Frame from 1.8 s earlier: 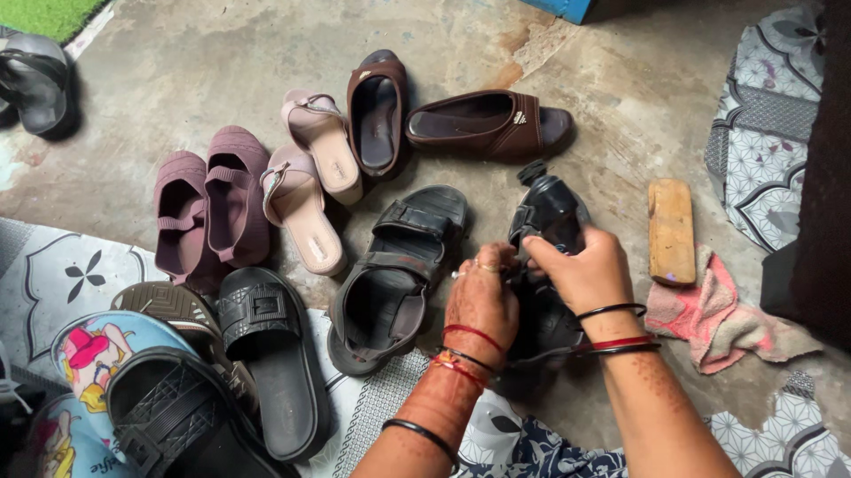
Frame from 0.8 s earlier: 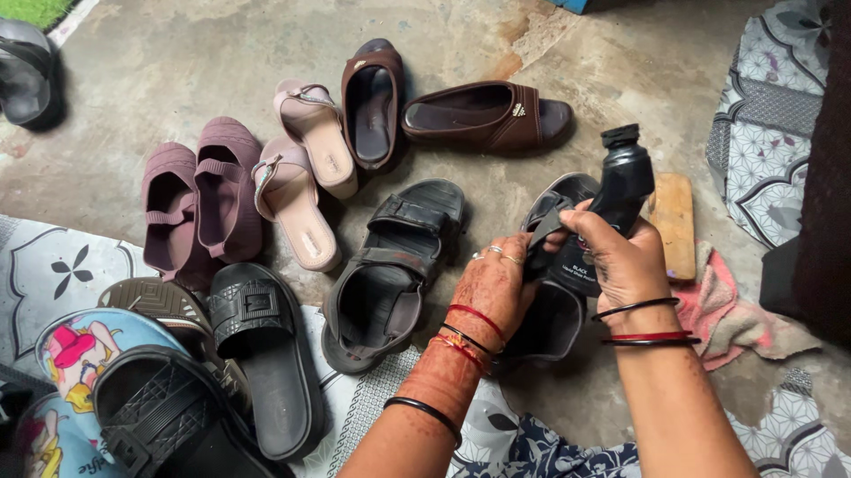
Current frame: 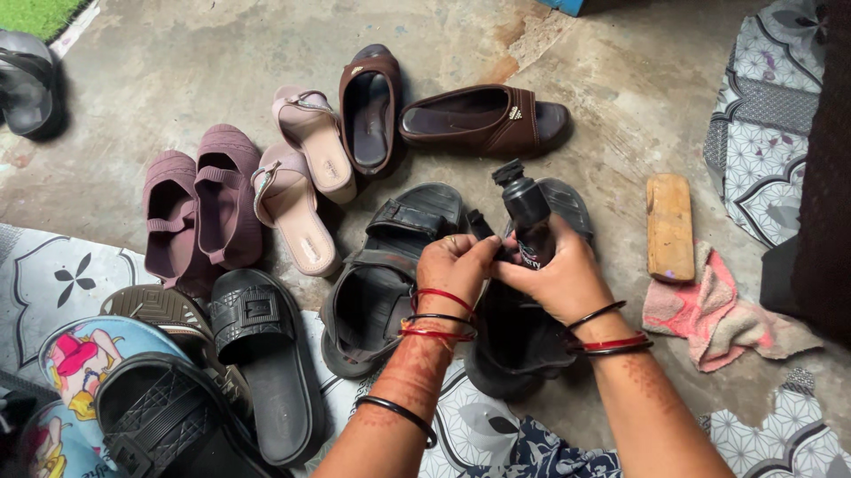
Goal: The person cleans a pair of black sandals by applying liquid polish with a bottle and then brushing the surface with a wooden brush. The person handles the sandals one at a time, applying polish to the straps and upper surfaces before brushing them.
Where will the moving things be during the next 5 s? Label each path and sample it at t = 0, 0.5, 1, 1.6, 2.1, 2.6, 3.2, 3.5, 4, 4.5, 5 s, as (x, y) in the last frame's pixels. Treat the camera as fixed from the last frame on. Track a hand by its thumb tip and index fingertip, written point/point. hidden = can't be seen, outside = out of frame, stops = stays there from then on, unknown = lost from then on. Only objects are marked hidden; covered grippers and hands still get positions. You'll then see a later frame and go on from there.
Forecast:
black shoe polish bottle: (531, 219) (512, 239) (581, 229) (532, 254) (595, 256) (575, 292) (550, 285) (573, 285) (577, 253) (521, 245) (582, 291)
black strapped sandal: (529, 295) (523, 303) (516, 290) (516, 288) (514, 283) (518, 277) (500, 271) (509, 275) (505, 283) (498, 292) (499, 284)
left hand: (491, 238)/(488, 262) (445, 216)/(450, 241) (482, 295)/(509, 268) (480, 253)/(493, 274) (493, 253)/(498, 262) (505, 253)/(508, 263) (501, 263)/(483, 262) (503, 277)/(493, 255) (430, 253)/(495, 254) (422, 253)/(499, 254) (412, 254)/(492, 254)
right hand: (494, 262)/(513, 238) (489, 275)/(511, 240) (554, 236)/(549, 243) (525, 292)/(526, 275) (606, 261)/(597, 241) (573, 312)/(575, 282) (535, 318)/(559, 287) (585, 313)/(593, 269) (584, 265)/(630, 224) (522, 256)/(566, 214) (585, 300)/(638, 264)

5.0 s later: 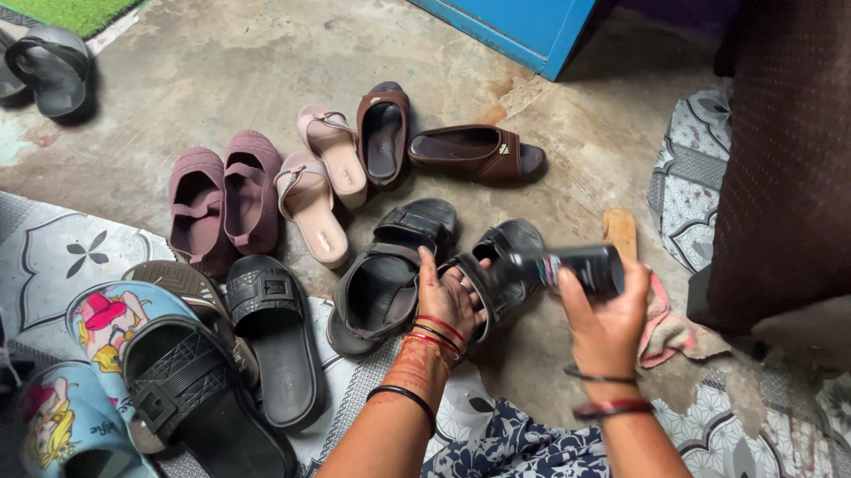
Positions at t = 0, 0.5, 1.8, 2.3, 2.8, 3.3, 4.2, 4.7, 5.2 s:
black shoe polish bottle: (558, 272) (550, 285) (565, 291) (595, 288) (583, 270) (591, 266) (582, 263) (567, 264) (577, 259)
black strapped sandal: (489, 279) (492, 274) (491, 273) (496, 261) (505, 256) stops
left hand: (421, 248)/(483, 256) (417, 247)/(474, 257) (439, 246)/(479, 262) (459, 258)/(478, 266) (464, 248)/(491, 254) (455, 249)/(489, 257) (456, 251)/(501, 273) (454, 256)/(493, 271) (454, 254)/(504, 281)
right hand: (561, 277)/(598, 253) (549, 290)/(583, 266) (564, 299)/(597, 279) (599, 295)/(636, 277) (588, 281)/(621, 263) (596, 270)/(636, 250) (584, 271)/(617, 252) (563, 274)/(601, 253) (577, 265)/(614, 246)

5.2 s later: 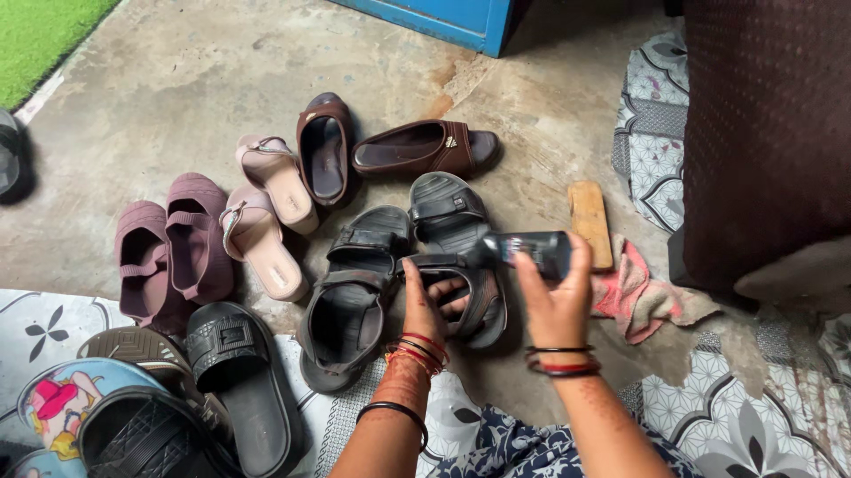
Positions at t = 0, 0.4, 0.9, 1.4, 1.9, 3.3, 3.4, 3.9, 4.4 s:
black shoe polish bottle: (520, 251) (535, 286) (567, 286) (559, 283) (556, 288) (484, 251) (480, 277) (432, 277) (441, 307)
black strapped sandal: (457, 256) (458, 257) (460, 261) (454, 266) (453, 261) (421, 276) (408, 274) (387, 271) (378, 254)
left hand: (402, 263)/(463, 278) (410, 264)/(468, 280) (477, 305)/(479, 298) (449, 313)/(471, 279) (438, 307)/(458, 277) (272, 221)/(359, 189) (257, 226)/(348, 197) (222, 244)/(316, 208) (324, 226)/(348, 218)
right hand: (521, 257)/(555, 231) (530, 298)/(563, 268) (570, 295)/(612, 269) (561, 287)/(608, 266) (559, 296)/(599, 274) (484, 279)/(547, 244) (471, 304)/(527, 268) (433, 310)/(486, 269) (440, 326)/(478, 295)

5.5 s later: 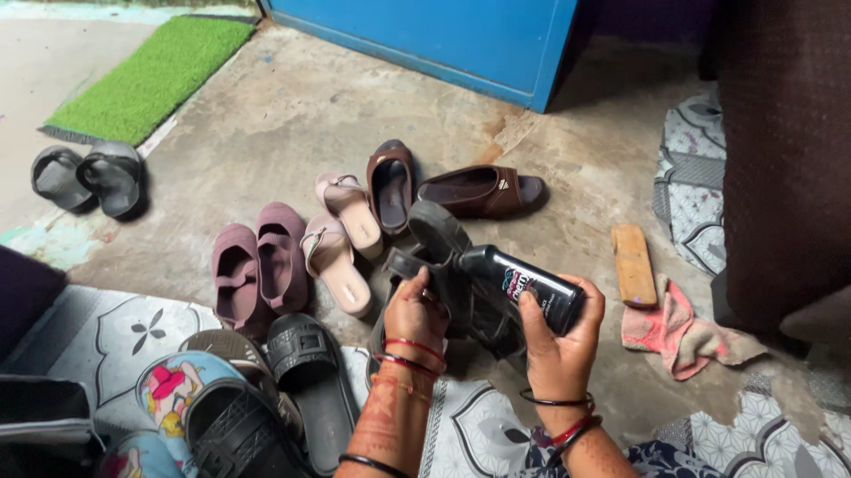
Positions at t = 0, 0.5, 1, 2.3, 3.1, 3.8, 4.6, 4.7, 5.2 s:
black shoe polish bottle: (521, 283) (521, 299) (526, 289) (566, 319) (688, 300) (663, 298) (477, 301) (453, 297) (402, 314)
black strapped sandal: (460, 283) (452, 275) (462, 281) (523, 269) (558, 244) (555, 285) (528, 290) stops
black strapped sandal: (380, 335) (380, 335) (380, 335) (380, 335) (380, 335) (380, 335) (389, 312) (388, 312) (379, 313)
left hand: (422, 271)/(422, 283) (417, 264)/(417, 275) (426, 269)/(424, 284) (464, 218)/(504, 242) (468, 207)/(535, 229) (501, 269)/(542, 277) (416, 358)/(408, 321) (402, 356)/(381, 329) (448, 354)/(421, 349)
right hand: (523, 308)/(558, 287) (522, 312)/(559, 289) (527, 302)/(562, 281) (563, 334)/(602, 312) (696, 314)/(742, 310) (687, 305)/(678, 291) (489, 313)/(498, 284) (461, 311)/(472, 281) (400, 332)/(401, 299)

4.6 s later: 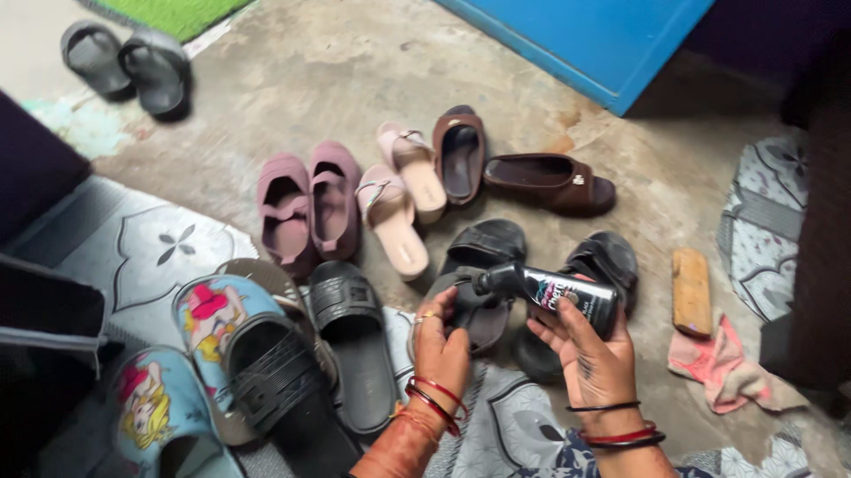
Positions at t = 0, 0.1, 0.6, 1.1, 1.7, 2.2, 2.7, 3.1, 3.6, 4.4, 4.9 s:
black shoe polish bottle: (552, 292) (528, 283) (471, 290) (471, 315) (453, 316) (483, 266) (445, 261) (472, 297) (478, 338) (554, 301) (520, 339)
black strapped sandal: (476, 285) (456, 286) (428, 284) (388, 289) (388, 289) (380, 296) (369, 307) (391, 295) (403, 290) (422, 275) (345, 289)
left hand: (455, 337)/(451, 298) (435, 332)/(415, 299) (481, 339)/(449, 328) (456, 333)/(431, 305) (457, 337)/(424, 303) (456, 338)/(418, 303) (455, 339)/(402, 300) (453, 336)/(401, 306) (408, 299)/(417, 291) (475, 320)/(472, 307) (396, 290)/(441, 274)
right hand: (566, 308)/(578, 280) (538, 300)/(552, 270) (464, 309)/(475, 274) (471, 305)/(493, 275) (455, 309)/(473, 274) (467, 282)/(489, 258) (436, 281)/(448, 244) (466, 308)/(486, 270) (474, 355)/(487, 316) (564, 311)/(587, 291) (508, 348)/(542, 315)

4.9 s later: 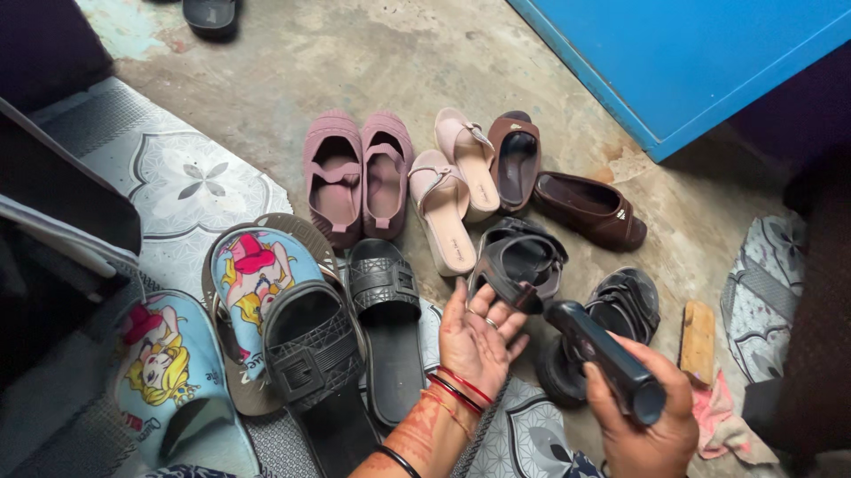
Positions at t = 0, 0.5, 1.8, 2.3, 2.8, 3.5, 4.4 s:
black shoe polish bottle: (605, 358) (576, 360) (625, 336) (630, 342) (601, 341) (596, 340) (581, 321)
black strapped sandal: (516, 272) (516, 270) (506, 275) (507, 278) (514, 278) (504, 289) (492, 280)
left hand: (460, 280)/(507, 274) (450, 278)/(509, 270) (489, 289)/(502, 294) (480, 293)/(484, 290) (500, 291)/(491, 267) (450, 308)/(459, 307) (424, 289)/(435, 284)
right hand: (588, 365)/(635, 341) (559, 375)/(597, 348) (611, 352)/(653, 328) (630, 355)/(661, 336) (598, 359)/(640, 340) (580, 352)/(623, 331) (576, 329)/(609, 319)

